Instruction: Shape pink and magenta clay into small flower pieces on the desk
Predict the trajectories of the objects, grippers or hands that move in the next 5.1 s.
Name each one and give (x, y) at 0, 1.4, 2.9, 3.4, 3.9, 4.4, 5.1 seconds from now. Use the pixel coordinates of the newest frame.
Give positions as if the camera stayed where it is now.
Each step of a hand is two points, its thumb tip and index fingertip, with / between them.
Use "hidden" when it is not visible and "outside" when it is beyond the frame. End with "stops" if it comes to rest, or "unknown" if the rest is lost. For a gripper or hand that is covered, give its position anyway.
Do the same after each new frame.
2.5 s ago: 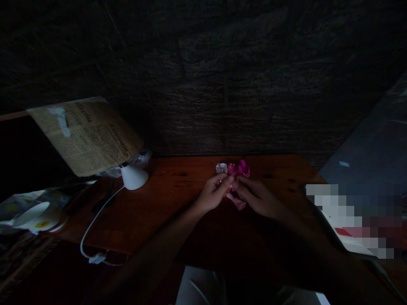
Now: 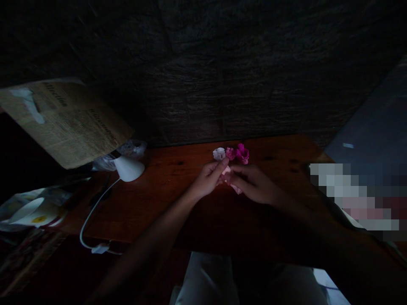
light pink clay flower piece: (226, 172) (229, 172) (227, 169) (229, 163) (227, 165) (231, 168) (231, 169)
left hand: (228, 158)/(225, 179) (230, 161)/(232, 173) (234, 165)/(223, 182) (227, 160)/(231, 160) (229, 158)/(225, 169) (229, 159)/(227, 181) (232, 164)/(228, 179)
right hand: (226, 176)/(228, 186) (227, 170)/(229, 181) (229, 164)/(230, 178) (228, 159)/(236, 174) (231, 154)/(238, 175) (226, 167)/(230, 180) (228, 158)/(231, 178)

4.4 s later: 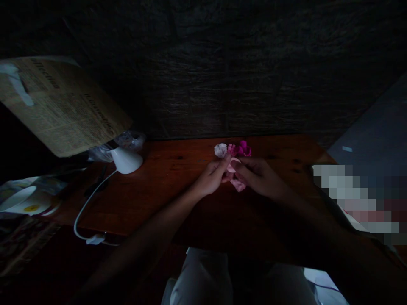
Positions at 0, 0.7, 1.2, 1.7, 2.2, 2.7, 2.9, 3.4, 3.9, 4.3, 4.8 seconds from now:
left hand: (232, 156)/(228, 179) (235, 161)/(229, 177) (240, 162)/(235, 177) (246, 172)/(244, 181) (233, 158)/(230, 168) (232, 162)/(229, 173) (231, 158)/(229, 171) (236, 160)/(232, 171) (236, 159)/(234, 173) (238, 161)/(233, 173) (236, 162)/(231, 171)
right hand: (228, 165)/(231, 178) (230, 156)/(232, 176) (234, 154)/(238, 167) (231, 159)/(236, 174) (229, 160)/(240, 185) (232, 158)/(236, 182) (231, 158)/(232, 182) (231, 161)/(240, 175) (230, 163)/(235, 177) (233, 154)/(238, 176) (231, 156)/(234, 173)

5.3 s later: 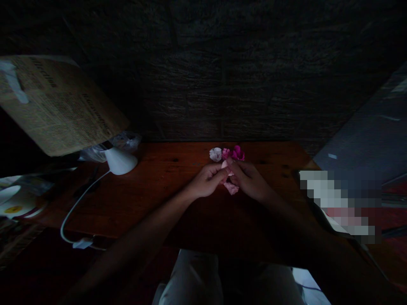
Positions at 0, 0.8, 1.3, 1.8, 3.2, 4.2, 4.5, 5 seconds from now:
light pink clay flower piece: (226, 169) (227, 166) (226, 172) (225, 171) (225, 170) (225, 158) (225, 161) (224, 167)
left hand: (234, 169)/(223, 181) (231, 163)/(224, 176) (227, 167)/(226, 176) (230, 165)/(227, 173) (230, 164)/(224, 173) (225, 161)/(223, 154) (225, 164)/(225, 162) (229, 166)/(228, 172)
right hand: (226, 158)/(227, 178) (229, 156)/(233, 176) (224, 163)/(227, 179) (223, 166)/(229, 183) (219, 173)/(226, 183) (228, 166)/(229, 165) (229, 160)/(227, 160) (227, 160)/(225, 165)

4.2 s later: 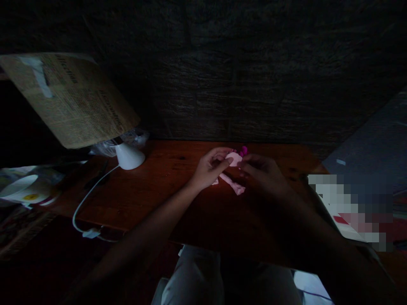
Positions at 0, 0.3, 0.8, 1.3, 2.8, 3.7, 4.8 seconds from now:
light pink clay flower piece: (233, 158) (233, 162) (232, 167) (230, 167) (234, 167) (233, 166) (232, 161)
left hand: (234, 162)/(231, 155) (233, 165)/(233, 163) (238, 167)/(236, 173) (237, 166)/(231, 174) (235, 161)/(232, 173) (241, 172)/(238, 179) (240, 168)/(237, 172)

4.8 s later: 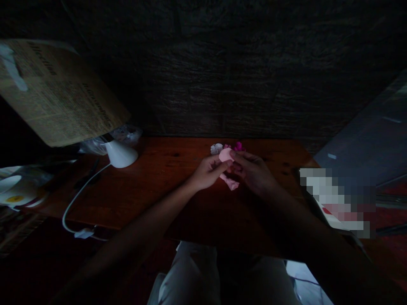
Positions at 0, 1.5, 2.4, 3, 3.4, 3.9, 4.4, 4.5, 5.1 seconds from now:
light pink clay flower piece: (226, 156) (228, 152) (230, 154) (226, 157) (224, 164) (225, 163) (225, 165) (225, 164) (229, 156)
left hand: (234, 163)/(231, 167) (227, 154)/(222, 164) (228, 154)/(225, 166) (225, 156)/(219, 169) (227, 153)/(224, 166) (228, 155)/(225, 166) (230, 156)/(226, 165) (228, 155)/(226, 165) (227, 152)/(225, 166)
right hand: (231, 153)/(229, 158) (230, 153)/(232, 160) (228, 153)/(229, 168) (226, 156)/(228, 168) (226, 158)/(228, 169) (225, 155)/(230, 174) (226, 159)/(230, 173) (226, 157)/(229, 173) (232, 150)/(234, 162)

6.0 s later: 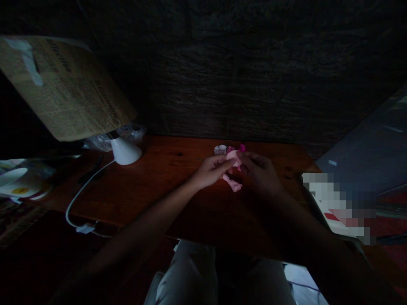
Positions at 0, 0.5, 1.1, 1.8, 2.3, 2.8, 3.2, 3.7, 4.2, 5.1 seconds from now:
left hand: (237, 161)/(234, 167) (237, 163)/(233, 169) (237, 161)/(235, 167) (231, 154)/(226, 167) (237, 162)/(234, 169) (233, 158)/(233, 164) (233, 160)/(231, 162) (232, 157)/(229, 160) (233, 157)/(230, 160) (234, 161)/(232, 165)
right hand: (238, 152)/(235, 161) (232, 159)/(230, 161) (234, 156)/(231, 158) (237, 154)/(236, 162) (234, 158)/(231, 159) (233, 159)/(232, 164) (228, 165)/(227, 164) (233, 158)/(231, 161) stops

